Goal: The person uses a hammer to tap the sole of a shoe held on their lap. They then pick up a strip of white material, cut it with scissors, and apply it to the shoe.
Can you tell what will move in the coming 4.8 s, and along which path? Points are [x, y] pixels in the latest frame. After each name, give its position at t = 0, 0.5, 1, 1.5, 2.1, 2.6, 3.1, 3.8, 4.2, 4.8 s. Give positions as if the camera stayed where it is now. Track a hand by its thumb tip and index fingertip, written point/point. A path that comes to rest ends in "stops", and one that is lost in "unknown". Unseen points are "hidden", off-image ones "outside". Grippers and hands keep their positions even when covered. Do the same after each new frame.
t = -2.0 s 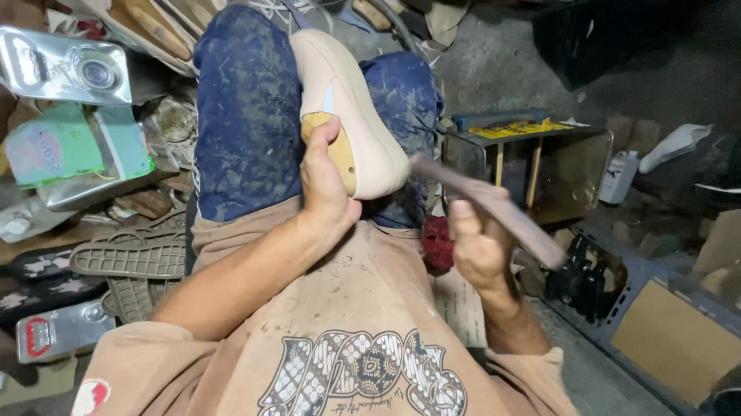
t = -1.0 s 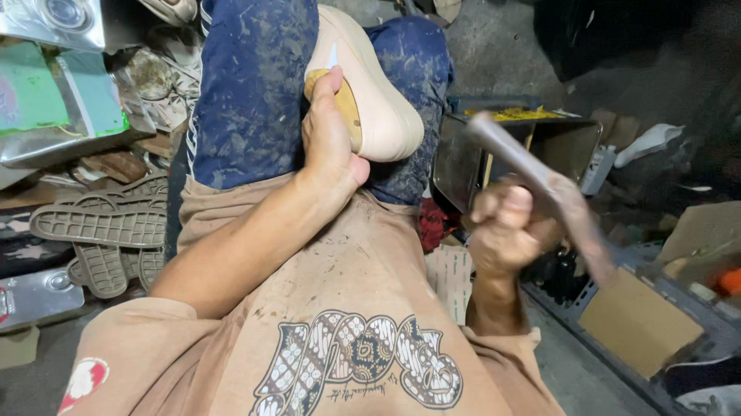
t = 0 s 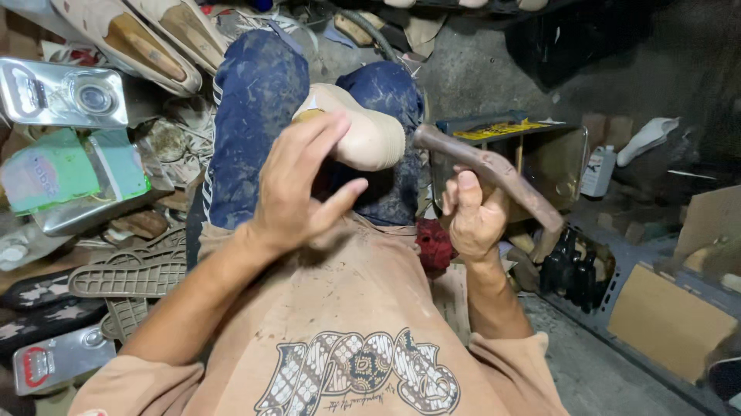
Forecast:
beige slip-on shoe on a last: [353, 127] [356, 115] [350, 107] [309, 127] [340, 133] [343, 132] [336, 135] [327, 125] [323, 131] [321, 126]
cobbler's hammer: [492, 170] [514, 172] [432, 191] [483, 180] [497, 179] [503, 180] [470, 169] [357, 180] [448, 177] [466, 148]
left hand: [368, 196]/[338, 135] [359, 148]/[346, 100] [381, 141]/[331, 76] [250, 139]/[211, 88] [283, 139]/[264, 108] [294, 130]/[275, 102] [230, 130]/[293, 101] [216, 135]/[286, 105] [206, 125]/[271, 100] [204, 125]/[267, 95]
right hand: [470, 180]/[459, 176] [465, 172]/[458, 163] [418, 198]/[421, 192] [467, 191]/[464, 182] [546, 199]/[529, 186] [457, 176]/[444, 171] [431, 186]/[447, 154] [341, 187]/[346, 189] [429, 192]/[428, 188] [472, 168]/[463, 174]

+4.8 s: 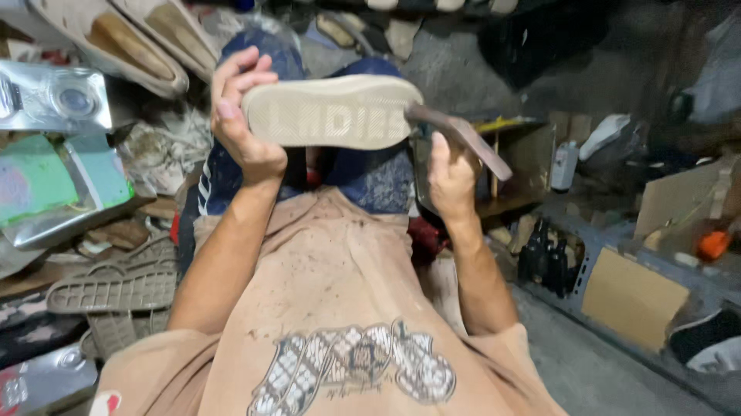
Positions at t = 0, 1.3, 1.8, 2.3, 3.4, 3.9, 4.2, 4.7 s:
beige slip-on shoe on a last: [332, 112] [359, 201] [345, 108] [346, 109] [352, 123] [342, 103] [344, 109] [344, 113]
cobbler's hammer: [461, 135] [563, 222] [442, 204] [438, 190] [440, 176] [436, 183] [434, 169] [449, 158]
left hand: [224, 109]/[277, 84] [339, 247]/[355, 172] [334, 98]/[337, 102] [334, 90]/[305, 84] [347, 109]/[307, 84] [349, 110]/[310, 83] [350, 115]/[318, 100] [345, 116]/[313, 89]
right hand: [467, 153]/[459, 160] [619, 278]/[574, 224] [408, 199]/[412, 172] [407, 187]/[411, 162] [403, 176]/[405, 153] [400, 181]/[403, 159] [395, 171]/[394, 157] [408, 166]/[405, 148]

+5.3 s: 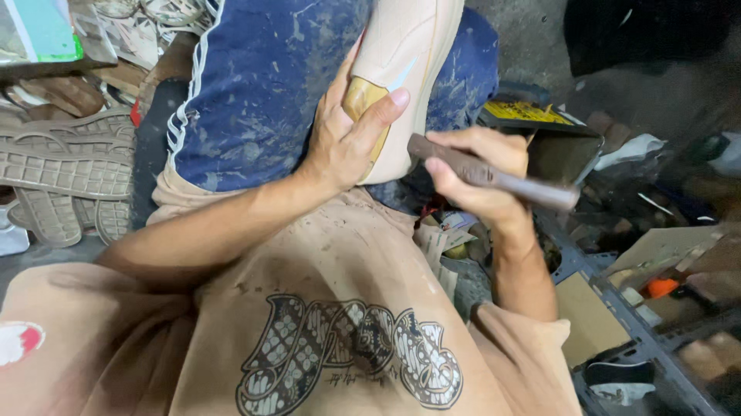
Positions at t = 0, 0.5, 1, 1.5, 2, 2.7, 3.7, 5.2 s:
beige slip-on shoe on a last: [399, 79] [380, 124] [384, 138] [381, 137] [380, 137] [376, 142] [390, 133] [398, 119]
cobbler's hammer: [486, 173] [458, 212] [476, 188] [449, 220] [473, 185] [495, 156] [525, 149] [555, 92]
left hand: [399, 99]/[374, 36] [369, 154]/[348, 86] [373, 175]/[357, 104] [399, 87]/[381, 24] [399, 88]/[384, 26] [410, 89]/[389, 23] [426, 102]/[409, 19] [419, 124]/[416, 39]
right hand: [431, 164]/[434, 146] [420, 197]/[426, 169] [429, 188]/[424, 169] [415, 201]/[428, 174] [416, 175]/[418, 160] [435, 149]/[437, 135] [459, 151]/[462, 123] [468, 106]/[469, 88]

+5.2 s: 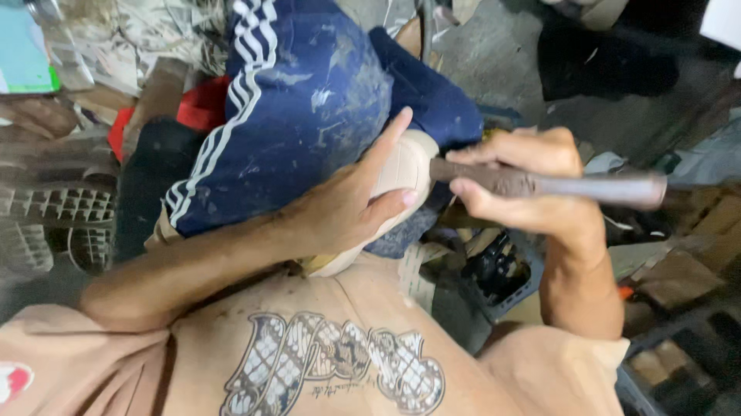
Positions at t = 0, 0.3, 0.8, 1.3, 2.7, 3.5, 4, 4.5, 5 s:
beige slip-on shoe on a last: [388, 191] [393, 217] [342, 143] [346, 142] [394, 136] [407, 153] [404, 146] [394, 150] [390, 136]
cobbler's hammer: [527, 184] [586, 180] [495, 276] [501, 270] [463, 290] [500, 243] [483, 268] [497, 230] [481, 255]
left hand: [407, 199]/[406, 118] [419, 254]/[430, 113] [411, 210]/[464, 135] [421, 208]/[477, 134] [404, 121]/[308, 61] [408, 128]/[349, 88] [413, 129]/[347, 78] [408, 137]/[353, 87] [408, 143]/[341, 79]
right hand: [451, 187]/[453, 168] [514, 197]/[506, 165] [467, 256]/[481, 228] [469, 238]/[487, 218] [436, 269]/[457, 241] [442, 234]/[442, 220] [444, 249]/[458, 222] [440, 225]/[440, 206] [435, 237]/[448, 213]

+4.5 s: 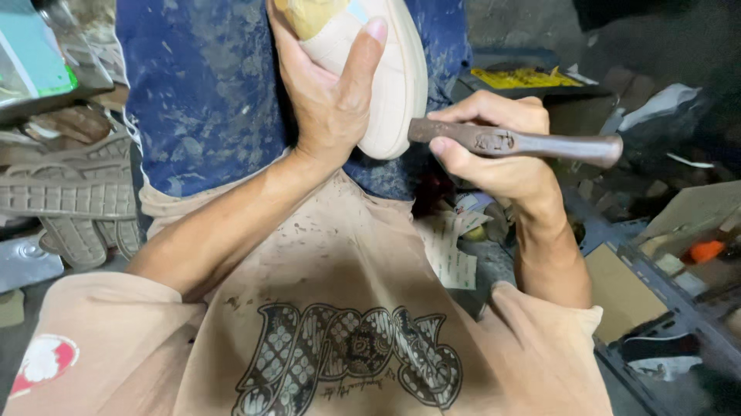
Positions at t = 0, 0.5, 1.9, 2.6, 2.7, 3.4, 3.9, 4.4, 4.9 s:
beige slip-on shoe on a last: [365, 58] [359, 42] [357, 43] [359, 40] [360, 41] [363, 46] [361, 32] [363, 54] [359, 44]
cobbler's hammer: [505, 141] [489, 175] [487, 137] [491, 156] [495, 151] [528, 132] [510, 88] [524, 167] [468, 175]
left hand: [375, 35]/outside [379, 45]/outside [385, 65]/outside [386, 63]/outside [386, 65]/outside [384, 61]/outside [378, 65]/[331, 11] [382, 83]/[341, 5] [376, 70]/outside
right hand: [435, 144]/[436, 126] [433, 162]/[445, 132] [416, 116]/[419, 110] [436, 144]/[447, 113] [439, 139]/[447, 111] [472, 121]/[481, 90] [434, 107]/[435, 89] [490, 164]/[487, 127] [423, 162]/[434, 133]

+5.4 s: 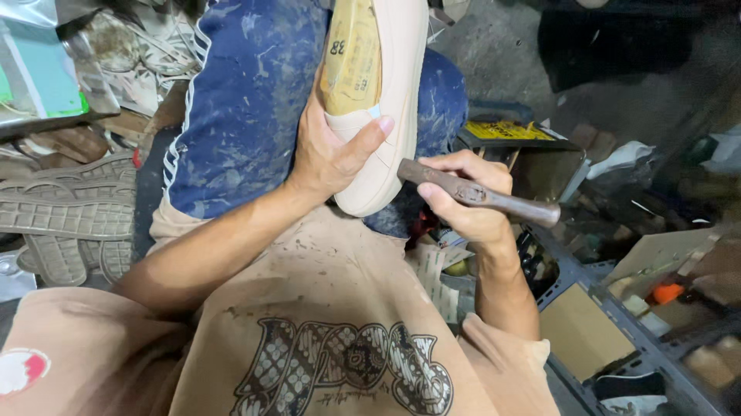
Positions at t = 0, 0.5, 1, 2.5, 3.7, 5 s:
beige slip-on shoe on a last: [373, 95] [381, 97] [363, 152] [375, 147] [388, 153] [447, 163]
cobbler's hammer: [475, 193] [483, 170] [454, 224] [468, 173] [530, 138] [535, 230]
left hand: [386, 129]/[338, 58] [385, 134]/[344, 73] [367, 189]/[332, 126] [381, 126]/[366, 64] [393, 146]/[382, 73] [451, 173]/[431, 155]
right hand: [425, 187]/[429, 167] [422, 167]/[425, 152] [409, 218]/[414, 194] [416, 168]/[421, 151] [479, 147]/[473, 127] [476, 214]/[488, 185]

